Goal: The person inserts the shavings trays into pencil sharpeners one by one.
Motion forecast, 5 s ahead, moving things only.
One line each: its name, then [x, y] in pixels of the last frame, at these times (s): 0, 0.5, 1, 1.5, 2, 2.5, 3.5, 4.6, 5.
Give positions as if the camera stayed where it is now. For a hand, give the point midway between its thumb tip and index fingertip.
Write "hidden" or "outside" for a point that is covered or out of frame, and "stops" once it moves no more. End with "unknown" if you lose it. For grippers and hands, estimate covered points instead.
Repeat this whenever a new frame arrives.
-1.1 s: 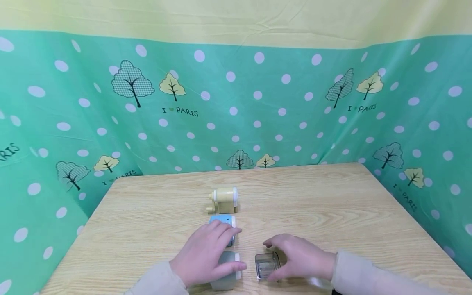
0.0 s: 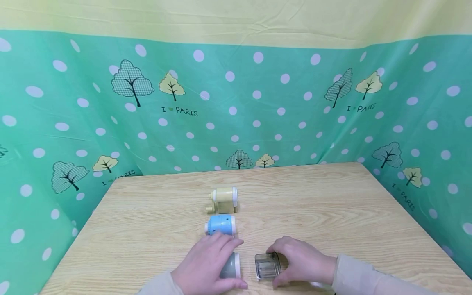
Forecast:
smoky transparent shavings tray: [268, 265] [268, 265] [268, 265] [267, 265] [264, 267] [261, 267] [258, 270] [254, 271] [253, 271]
left hand: [242, 265] [240, 270] [238, 273] stops
right hand: [267, 273] [267, 273] [267, 273] [266, 273] [261, 273] [260, 273] [257, 277] [253, 278] [251, 278]

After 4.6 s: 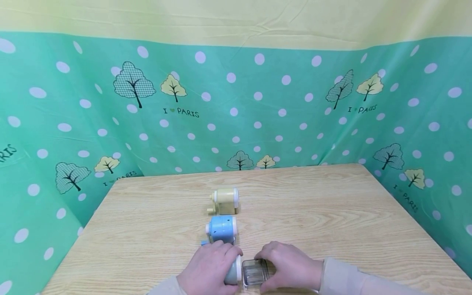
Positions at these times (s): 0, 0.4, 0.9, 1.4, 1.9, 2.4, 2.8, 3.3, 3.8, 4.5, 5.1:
smoky transparent shavings tray: [255, 272] [254, 273] [253, 273] [251, 273] [250, 272] [249, 272] stops
right hand: [254, 279] [252, 280] [251, 280] [248, 280] [246, 279] [244, 279] [243, 279] [242, 279] [239, 278] [237, 281] [235, 280]

